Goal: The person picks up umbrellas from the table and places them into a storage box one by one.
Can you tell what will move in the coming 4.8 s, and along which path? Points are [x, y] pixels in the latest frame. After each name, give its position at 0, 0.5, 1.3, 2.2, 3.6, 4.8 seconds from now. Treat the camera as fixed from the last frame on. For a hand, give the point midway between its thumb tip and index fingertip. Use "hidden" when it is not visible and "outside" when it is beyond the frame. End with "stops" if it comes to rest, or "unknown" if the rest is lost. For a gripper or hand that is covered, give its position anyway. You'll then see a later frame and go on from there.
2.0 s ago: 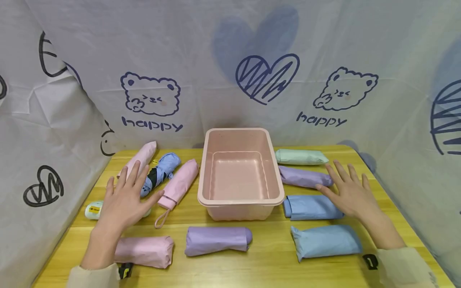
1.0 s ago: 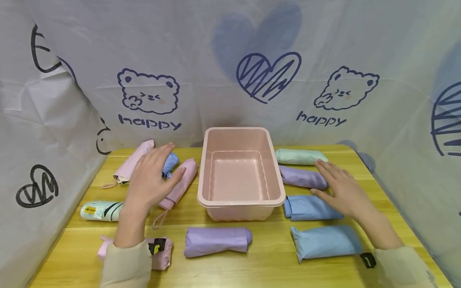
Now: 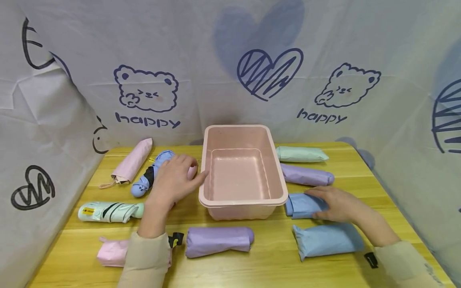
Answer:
blue folded umbrella: [314, 206] [313, 206] [313, 206] [313, 206] [316, 179] [281, 154]
right hand: [303, 201] [302, 201] [300, 202] [301, 202] [312, 179] [278, 154]

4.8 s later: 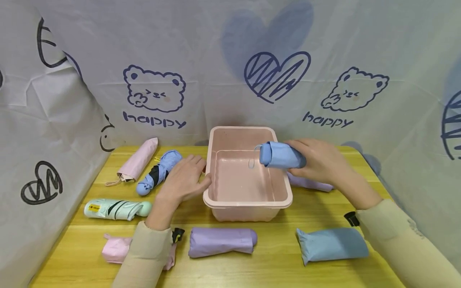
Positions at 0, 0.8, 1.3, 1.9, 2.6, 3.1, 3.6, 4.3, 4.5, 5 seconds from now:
blue folded umbrella: [286, 156] [253, 143] [245, 142] [238, 148] [236, 165] [227, 173] stops
right hand: [283, 156] [250, 143] [241, 144] [237, 150] [231, 163] [221, 166] [219, 166] [222, 166] [223, 163] [224, 150]

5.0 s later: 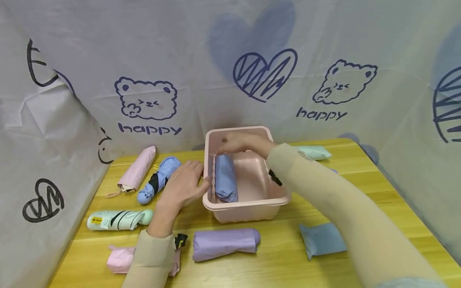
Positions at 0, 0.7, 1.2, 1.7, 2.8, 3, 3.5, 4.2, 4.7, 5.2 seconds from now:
right hand: [220, 152] [240, 134] [258, 140] [277, 143] [293, 172] [293, 172] [294, 170] [295, 168] [299, 166] [301, 162]

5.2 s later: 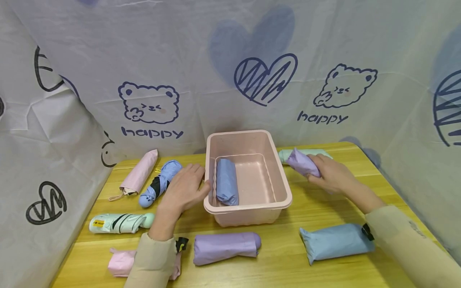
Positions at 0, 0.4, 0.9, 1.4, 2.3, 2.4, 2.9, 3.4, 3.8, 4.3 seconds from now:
purple folded umbrella: [312, 169] [312, 165] [305, 157] [294, 149] [257, 149] [255, 151] [244, 158] [241, 163] [244, 171] [244, 179]
right hand: [302, 166] [303, 160] [296, 154] [282, 143] [244, 147] [242, 151] [232, 156] [229, 159] [235, 163] [237, 169]

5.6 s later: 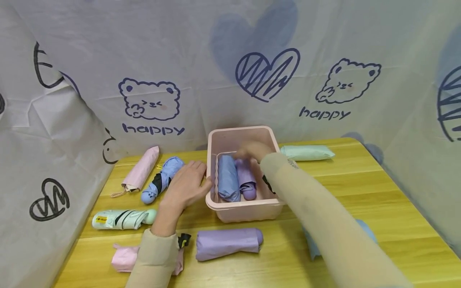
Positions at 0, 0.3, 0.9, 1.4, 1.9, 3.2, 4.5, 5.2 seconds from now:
plain mint green folded umbrella: [308, 153] [308, 153] [308, 153] [308, 153] [308, 153] [309, 151] [312, 154] [315, 145]
right hand: [237, 155] [237, 152] [244, 132] [258, 126] [282, 132] [296, 151] [303, 155] [307, 147]

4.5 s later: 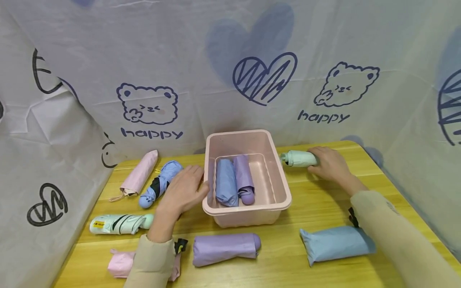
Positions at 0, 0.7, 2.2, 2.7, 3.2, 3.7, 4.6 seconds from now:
plain mint green folded umbrella: [309, 158] [311, 150] [266, 148] [257, 157] [257, 164] [256, 168] [259, 178]
right hand: [303, 158] [306, 151] [263, 148] [254, 154] [253, 163] [252, 164] [255, 172]

